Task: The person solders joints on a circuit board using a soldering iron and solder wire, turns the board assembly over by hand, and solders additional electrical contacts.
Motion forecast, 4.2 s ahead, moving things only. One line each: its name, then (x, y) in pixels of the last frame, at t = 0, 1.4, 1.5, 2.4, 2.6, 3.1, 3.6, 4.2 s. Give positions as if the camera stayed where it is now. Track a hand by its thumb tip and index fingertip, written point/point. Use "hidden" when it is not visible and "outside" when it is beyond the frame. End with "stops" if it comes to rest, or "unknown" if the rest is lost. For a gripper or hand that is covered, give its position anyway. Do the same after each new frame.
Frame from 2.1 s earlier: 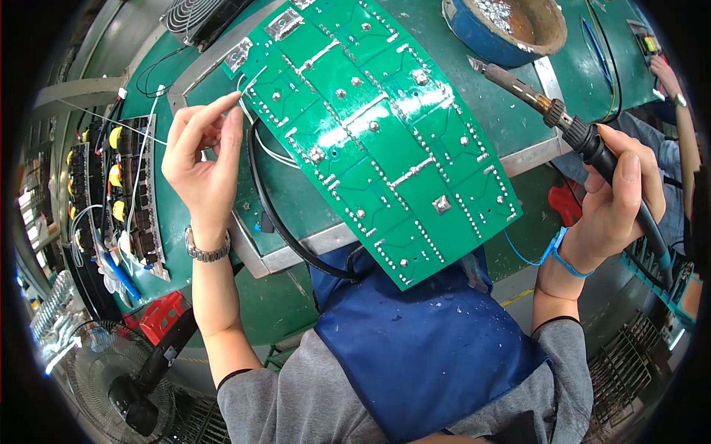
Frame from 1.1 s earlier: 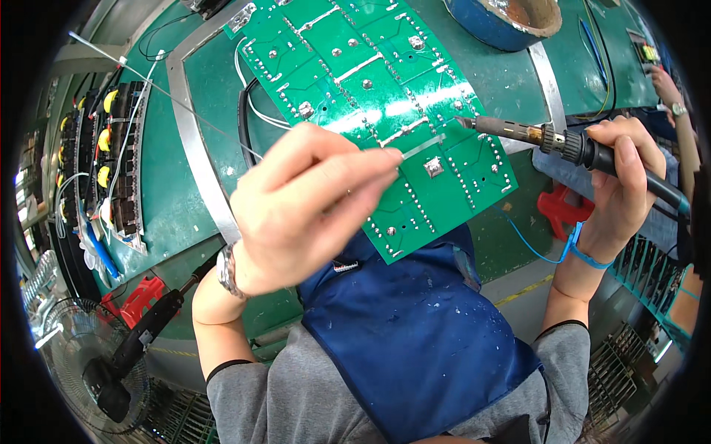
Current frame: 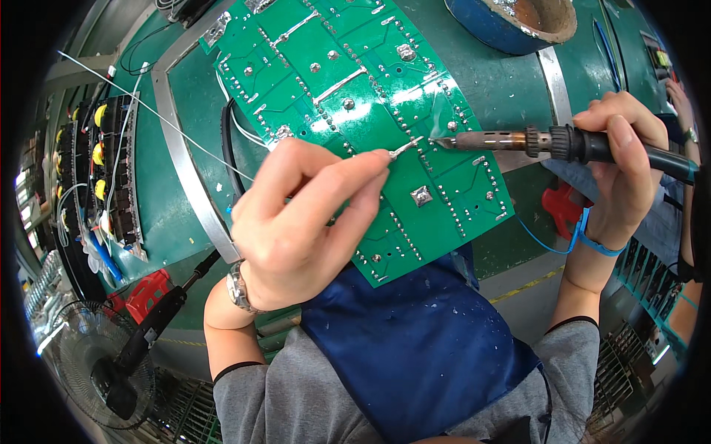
soldering iron: (572, 144) (637, 143) (639, 148) (590, 177) (546, 199) (510, 189) (577, 163) (633, 121)
solder wire: (217, 159) (208, 248) (213, 253) (196, 241) (194, 229) (197, 220) (184, 219) (138, 201)
left hand: (359, 181)/(373, 155) (329, 234)/(331, 222) (333, 240)/(334, 230) (316, 234)/(314, 221) (314, 222)/(313, 206) (322, 215)/(320, 197) (297, 207)/(292, 193) (206, 166)/(201, 154)
right hand: (618, 118)/(578, 114) (674, 174)/(659, 141) (675, 182)/(661, 145) (644, 205)/(617, 159) (604, 208)/(568, 171) (554, 184)/(525, 157) (646, 158)/(604, 122) (659, 147)/(643, 108)

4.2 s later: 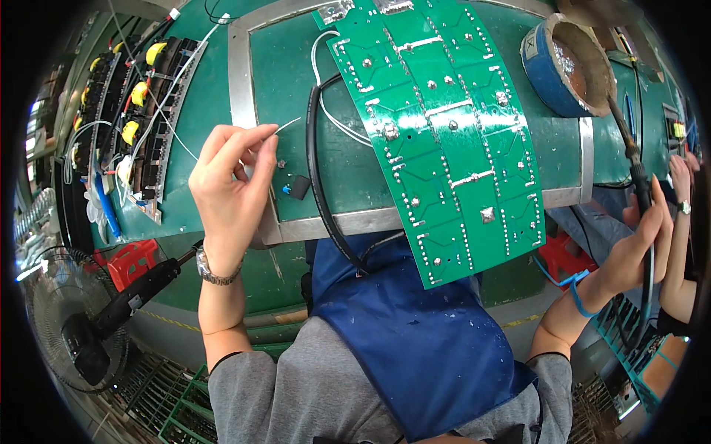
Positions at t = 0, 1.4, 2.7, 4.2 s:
green circuit board assembly: (444, 133) (462, 118) (417, 169) (435, 192)
soldering iron: (641, 186) (574, 225) (623, 233) (607, 236)
solder wire: (189, 152) (212, 105) stops
left hand: (273, 139)/(273, 125) outside (271, 240)/(196, 152) (336, 260)/(381, 184)
right hand: (657, 208)/(650, 178) (552, 228)/(572, 208) (544, 234)/(602, 247) (532, 246)/(587, 252)

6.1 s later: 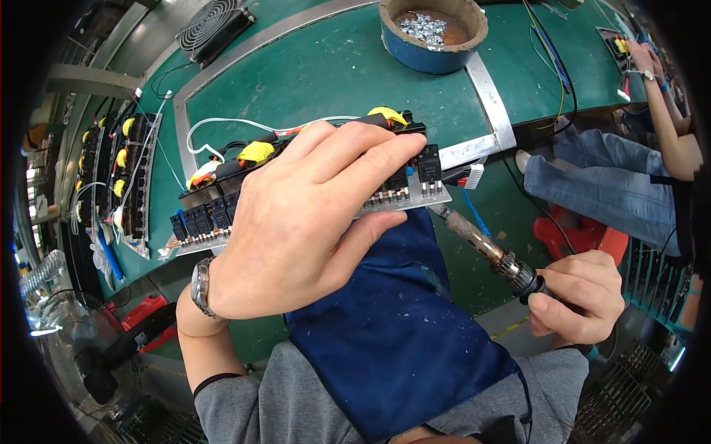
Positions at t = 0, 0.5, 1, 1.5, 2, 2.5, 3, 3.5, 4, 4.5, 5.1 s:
green circuit board assembly: (306, 183) (308, 182) (310, 181) (306, 183) (303, 181) (297, 179) (314, 186) (277, 189) (282, 183) (288, 179) (142, 90)
soldering iron: (520, 277) (518, 276) (520, 274) (578, 184) (524, 93) (471, 129) (480, 138) (495, 128) (503, 117) (512, 120) (517, 108)
left hand: (380, 217)/(415, 142) (380, 221)/(413, 143) (379, 219)/(414, 145) (380, 224)/(414, 145) (382, 225)/(423, 125) (381, 214)/(399, 104) (301, 285)/(229, 140) (218, 244)/(177, 190) (211, 225)/(195, 187) (212, 209)/(207, 193) unknown
right hand: (523, 302)/(531, 302) (517, 294)/(527, 296) (520, 295)/(530, 297) (588, 218)/(595, 191) (510, 86)/(514, 64) (432, 201)/(465, 124) (438, 210)/(482, 130) (470, 176)/(509, 113) (486, 164)/(520, 108) (495, 161)/(526, 113) (532, 132)/(519, 96)

